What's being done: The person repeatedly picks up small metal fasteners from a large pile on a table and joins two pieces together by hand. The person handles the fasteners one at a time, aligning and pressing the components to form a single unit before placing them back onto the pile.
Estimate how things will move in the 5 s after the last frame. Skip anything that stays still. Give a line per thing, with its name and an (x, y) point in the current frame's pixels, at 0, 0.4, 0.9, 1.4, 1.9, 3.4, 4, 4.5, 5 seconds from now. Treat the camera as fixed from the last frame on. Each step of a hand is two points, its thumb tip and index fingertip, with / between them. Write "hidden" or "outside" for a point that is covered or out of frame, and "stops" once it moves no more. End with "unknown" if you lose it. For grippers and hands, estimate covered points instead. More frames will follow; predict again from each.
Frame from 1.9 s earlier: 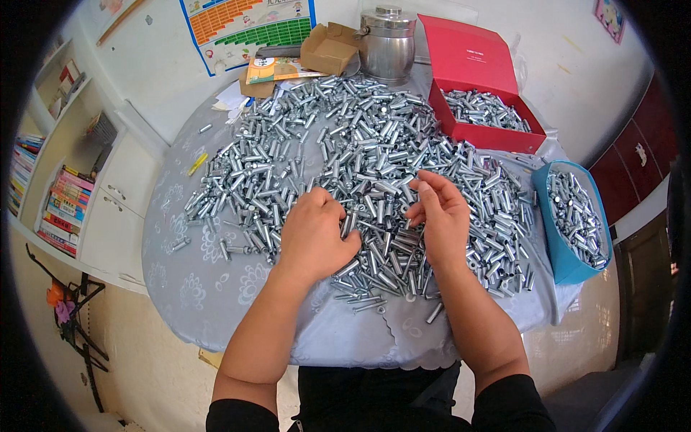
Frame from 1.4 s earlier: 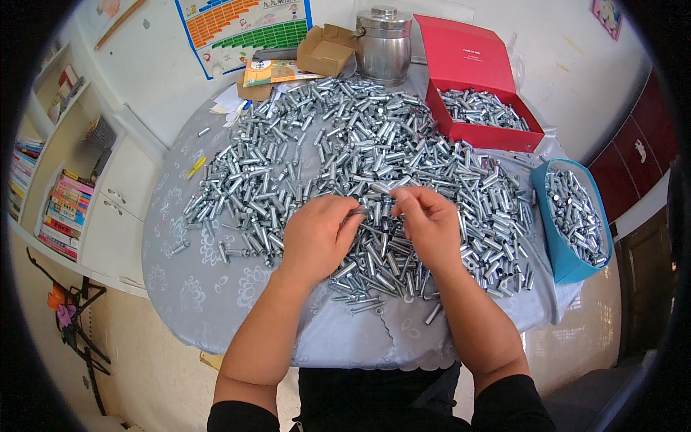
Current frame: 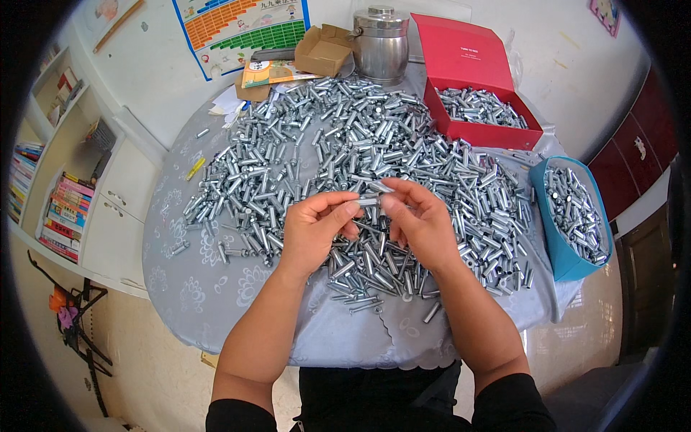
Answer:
silver expansion bolt: hidden hidden hidden hidden hidden hidden (337, 229) (340, 214) (364, 215)
right hand: (386, 203)/(382, 195) (388, 203)/(382, 198) (386, 203)/(380, 200) (386, 204)/(381, 203) (379, 215)/(378, 198) (395, 199)/(391, 196) (426, 181)/(421, 171) (405, 191)/(397, 188) (382, 207)/(381, 210)

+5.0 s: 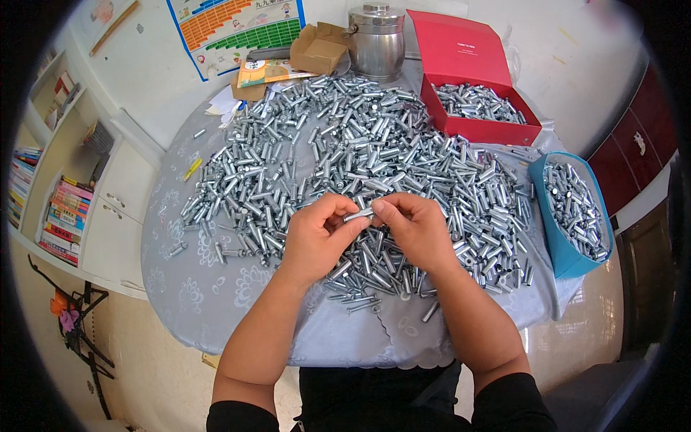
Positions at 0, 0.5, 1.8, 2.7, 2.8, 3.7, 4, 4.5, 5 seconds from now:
silver expansion bolt: (360, 214) (366, 202) (363, 202) (364, 201) (364, 203) (362, 199) (363, 201) (357, 195) (360, 204)
left hand: (362, 223)/(357, 209) (349, 209)/(353, 200) (348, 205)/(353, 199) (347, 204)/(352, 199) (347, 204)/(352, 199) (343, 200)/(348, 196) (346, 204)/(350, 195) (340, 200)/(341, 196) (350, 209)/(351, 203)
right hand: (377, 206)/(376, 209) (385, 198)/(379, 199) (380, 204)/(376, 195) (382, 200)/(375, 200) (382, 200)/(375, 200) (382, 209)/(382, 194) (379, 210)/(377, 195) (388, 197)/(387, 191) (381, 201)/(377, 195)

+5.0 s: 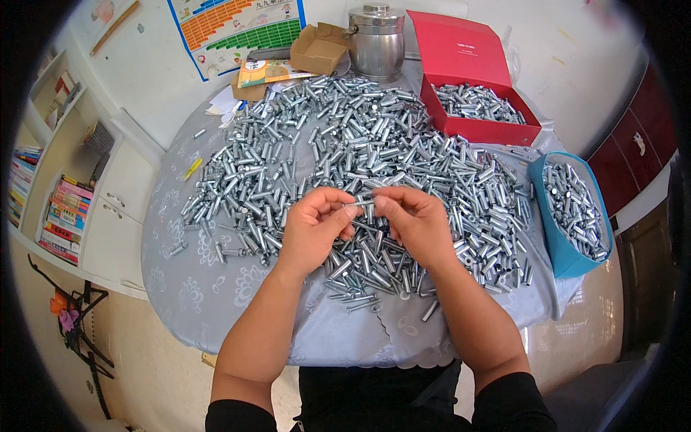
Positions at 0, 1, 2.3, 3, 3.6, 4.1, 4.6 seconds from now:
silver expansion bolt: hidden (326, 214) (365, 205) stops
left hand: (350, 208)/(351, 202) (326, 224)/(319, 209) (352, 209)/(356, 200) (346, 201)/(352, 201) (345, 200)/(351, 197) unknown
right hand: (381, 200)/(378, 194) (405, 186)/(399, 176) (383, 197)/(380, 211) (382, 199)/(377, 192) stops

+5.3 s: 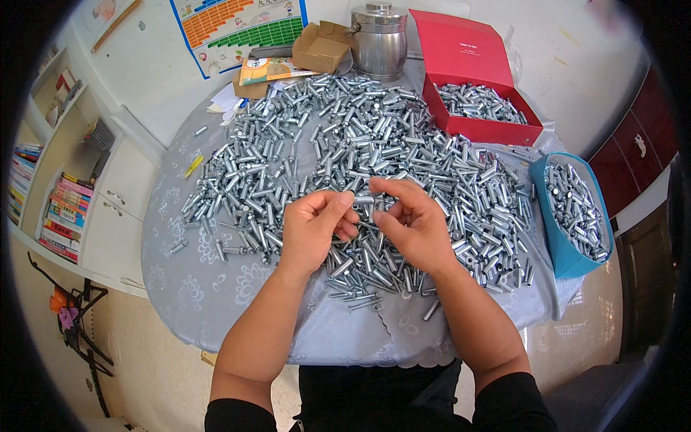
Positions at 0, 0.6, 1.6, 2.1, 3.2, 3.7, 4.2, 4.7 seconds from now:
left hand: (346, 195)/(351, 207) (345, 195)/(351, 195) (355, 209)/(360, 200) (314, 199)/(307, 193) (358, 214)/(360, 202) (355, 205)/(358, 203) stops
right hand: (376, 214)/(375, 191) (381, 209)/(379, 196) (380, 204)/(376, 198) (416, 182)/(426, 150) (383, 199)/(378, 206) (384, 199)/(377, 194) stops

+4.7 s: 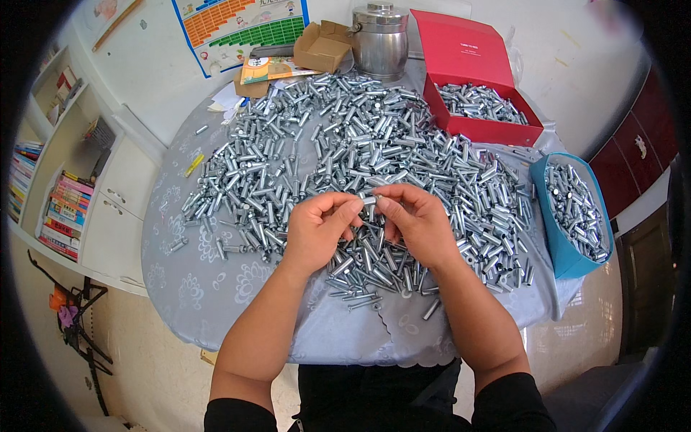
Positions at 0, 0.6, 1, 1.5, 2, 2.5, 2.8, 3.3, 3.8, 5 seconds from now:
left hand: (356, 203)/(360, 204) (355, 203)/(359, 203) (356, 202)/(360, 203) (353, 201)/(358, 205) (352, 199)/(357, 207) (345, 192)/(350, 215) (338, 187)/(346, 213) (340, 190)/(348, 208) (354, 202)/(356, 198) (305, 187)/(303, 177)
right hand: (382, 200)/(376, 195) (386, 194)/(379, 198) (386, 198)/(378, 201) (385, 195)/(376, 190) (385, 195)/(377, 197) (380, 208)/(375, 193) (380, 205)/(379, 183) (378, 208)/(377, 196) (375, 210)/(375, 197) (431, 175)/(436, 154)

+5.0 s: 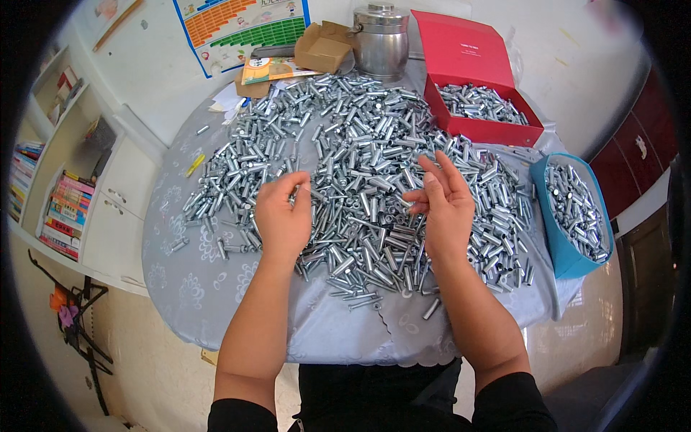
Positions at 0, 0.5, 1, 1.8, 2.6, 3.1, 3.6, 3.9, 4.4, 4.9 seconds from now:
silver expansion bolt: hidden hidden (362, 213) (368, 198) stops
left hand: (306, 187)/(304, 178) (322, 204)/(323, 188) (364, 221)/(361, 205) (353, 205)/(356, 198) (354, 203)/(359, 201) (351, 202)/(356, 200) (351, 200)/(356, 201) (351, 199)/(356, 198) (349, 201)/(354, 192) (351, 204)/(356, 192)
right hand: (432, 175)/(437, 155) (411, 181)/(407, 173) (376, 207)/(379, 207) (387, 197)/(382, 196) (387, 196)/(380, 198) (386, 199)/(380, 190) (386, 194)/(378, 191) (384, 201)/(379, 201) (384, 197)/(379, 194) (384, 203)/(382, 180)

